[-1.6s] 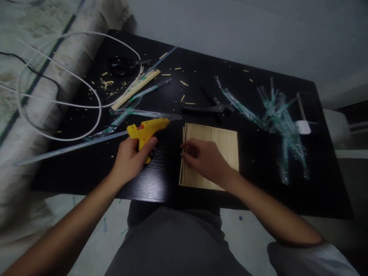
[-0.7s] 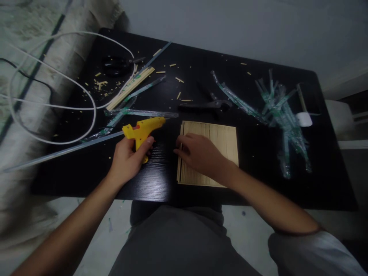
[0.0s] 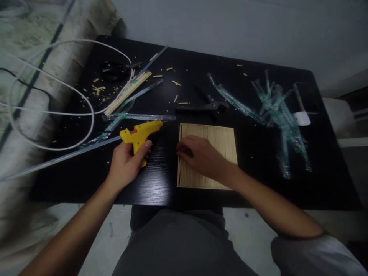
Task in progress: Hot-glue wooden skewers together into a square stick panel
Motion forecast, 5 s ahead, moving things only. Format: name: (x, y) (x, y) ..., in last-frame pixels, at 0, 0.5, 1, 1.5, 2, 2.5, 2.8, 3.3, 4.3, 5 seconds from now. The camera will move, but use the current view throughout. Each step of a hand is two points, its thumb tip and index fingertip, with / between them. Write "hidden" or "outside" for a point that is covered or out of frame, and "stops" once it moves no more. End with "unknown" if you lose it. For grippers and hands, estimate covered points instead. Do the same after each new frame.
yellow hot glue gun: (140, 134) (140, 134) (139, 133) (141, 135) (145, 135) (151, 126) (157, 132) stops
wooden skewer: hidden hidden hidden hidden hidden hidden hidden hidden (113, 64) (150, 132)
wooden skewer: hidden hidden hidden hidden hidden hidden hidden hidden (110, 62) (149, 131)
clear green-printed plastic wrapper: hidden hidden hidden hidden hidden hidden hidden hidden (105, 35) (146, 135)
left hand: (149, 142)/(149, 147) (150, 142)/(148, 149) (149, 141)/(148, 148) (150, 142)/(147, 148) (152, 142)/(149, 143) (148, 137)/(150, 131) (151, 140)/(152, 132) (121, 92)/(125, 95) (117, 91)/(110, 89) (144, 150)/(143, 146)
right hand: (180, 152)/(179, 153) (176, 156)/(176, 158) (177, 158)/(177, 160) (181, 157)/(178, 154) (181, 159)/(177, 155) (181, 163)/(177, 161) (183, 157)/(185, 160) (188, 151)/(188, 157) (195, 157)/(186, 157) (191, 162)/(187, 164)

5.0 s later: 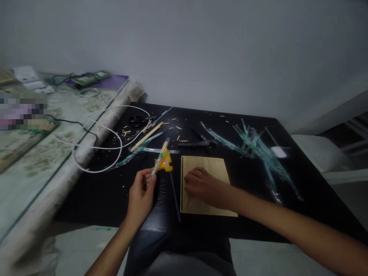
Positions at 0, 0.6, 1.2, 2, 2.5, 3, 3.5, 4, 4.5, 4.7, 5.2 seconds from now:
yellow hot glue gun: (166, 161) (166, 161) (166, 161) (166, 161) (166, 161) (166, 161) (166, 161) (165, 159) (157, 161) (146, 160) (131, 152)
wooden skewer: (159, 160) (163, 165) (166, 161) (157, 171) (149, 180) (165, 172) (180, 180) (189, 171) (185, 173) stops
wooden skewer: (158, 159) (162, 164) (165, 160) (157, 169) (149, 178) (166, 169) (181, 177) (187, 170) (178, 173) stops
clear green-printed plastic wrapper: (159, 160) (163, 165) (165, 163) (167, 166) (157, 181) (218, 187) (275, 193) stops
left hand: (154, 174)/(152, 171) (157, 176)/(156, 174) (158, 176)/(158, 176) (163, 181)/(167, 178) (139, 180)/(142, 174) (140, 170)/(139, 181) (169, 174)/(164, 183) (166, 169)/(162, 164) (152, 170)/(154, 159) (148, 166)/(147, 162) (146, 154)/(145, 154)
right hand: (190, 187)/(187, 189) (196, 194)/(195, 195) (212, 166)/(212, 164) (160, 172)/(159, 177) (155, 184)/(158, 191) (223, 164)/(222, 171) (196, 179)/(192, 175) (186, 169)/(189, 167) (182, 172)/(184, 170) (180, 174)/(183, 173) (181, 174)/(182, 173)

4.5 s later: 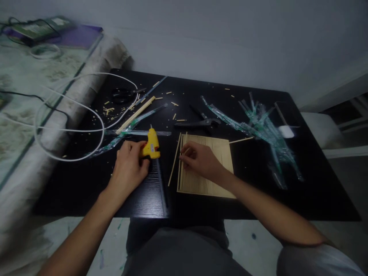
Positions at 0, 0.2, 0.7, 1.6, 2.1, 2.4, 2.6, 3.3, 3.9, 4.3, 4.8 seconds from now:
yellow hot glue gun: (151, 146) (136, 146) (113, 138) (135, 149) (137, 147) (143, 151) (146, 154) (153, 157) (165, 159) (161, 150) (179, 128)
left hand: (145, 157)/(147, 143) (139, 153)/(137, 148) (133, 140)/(132, 140) (147, 150)/(143, 148) (148, 150)/(144, 148) (151, 154)/(147, 151) (152, 157)/(148, 152) (156, 160)/(152, 158) (165, 161)/(158, 160) (164, 155)/(159, 156) (181, 136)/(172, 136)
right hand: (180, 158)/(182, 156) (177, 160)/(180, 159) (179, 160)/(180, 159) (175, 176)/(177, 159) (176, 176)/(176, 156) (176, 154)/(175, 136) (170, 143)/(165, 142) (193, 147)/(187, 140) (183, 166)/(179, 157) (184, 166)/(179, 158) (185, 166)/(180, 162)

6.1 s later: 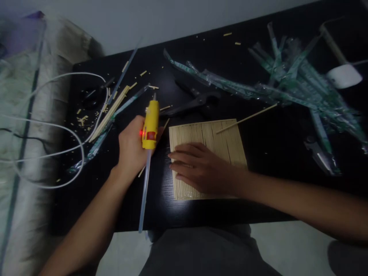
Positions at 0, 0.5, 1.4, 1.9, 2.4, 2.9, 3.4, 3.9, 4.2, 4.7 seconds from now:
yellow hot glue gun: (151, 125) (126, 133) (123, 137) stops
black cutting pliers: (193, 103) (193, 103) (199, 84) outside (144, 37) (149, 41) (156, 59) (154, 62) (150, 67) (158, 93)
wooden skewer: hidden hidden (183, 139) hidden hidden hidden (172, 22) (179, 42) (183, 49) (192, 87)
left hand: (159, 131)/(148, 134) (122, 142)/(122, 135) (180, 99)/(179, 89) (93, 56)/(92, 45) (126, 89)/(121, 88) (132, 85)/(128, 89) (144, 90)/(141, 94) (155, 82)/(136, 104) (139, 63)/(136, 108) (161, 103)/(140, 106)
right hand: (179, 174)/(173, 170) (180, 165)/(183, 167) (196, 147)/(188, 149) unknown

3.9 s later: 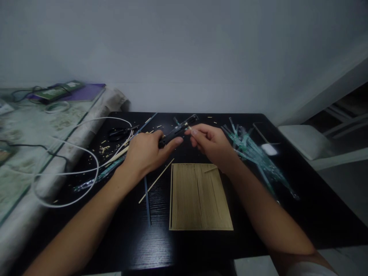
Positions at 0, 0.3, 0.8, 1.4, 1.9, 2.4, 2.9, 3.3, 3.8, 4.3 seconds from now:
black cutting pliers: (178, 130) (176, 132) (171, 141) (180, 148) (177, 149) stops
wooden skewer: (194, 131) (194, 132) (196, 145) (192, 150) (173, 191) stops
left hand: (179, 139)/(161, 146) (175, 132)/(159, 148) (173, 147)/(157, 146) (180, 150)/(173, 145) (170, 191)/(174, 187) (172, 210)/(177, 198) (171, 219)/(177, 200) stops
right hand: (189, 130)/(185, 135) (189, 130)/(186, 136) (189, 132)/(186, 135) (186, 142)/(190, 135) (170, 171)/(175, 164) (170, 171)/(174, 165) (175, 178)/(170, 169) (174, 181)/(172, 181) (176, 181)/(169, 175) (174, 182)/(169, 175)

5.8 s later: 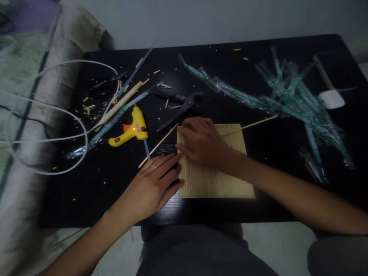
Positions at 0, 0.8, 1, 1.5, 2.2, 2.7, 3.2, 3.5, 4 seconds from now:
yellow hot glue gun: (133, 129) (133, 129) (133, 129) (133, 129) (133, 129) (133, 129) (133, 129) (135, 126) (126, 115)
wooden skewer: (179, 162) (179, 160) (179, 160) (179, 161) (179, 163) (180, 163) (181, 157) (219, 121) (218, 128)
left hand: (181, 183)/(185, 169) (183, 188)/(183, 171) (184, 187)/(182, 169) (183, 188)/(183, 170) (169, 154)/(166, 147) (183, 203)/(187, 171) (178, 199)/(188, 178) (132, 143)/(133, 126) (128, 129)/(123, 117)
right hand: (177, 145)/(177, 133) (178, 148)/(174, 133) (178, 148)/(174, 136) (178, 146)/(176, 128) (176, 148)/(177, 131) (184, 136)/(180, 129) (183, 144)/(176, 148) (195, 119)/(188, 119) (193, 122)/(185, 123)

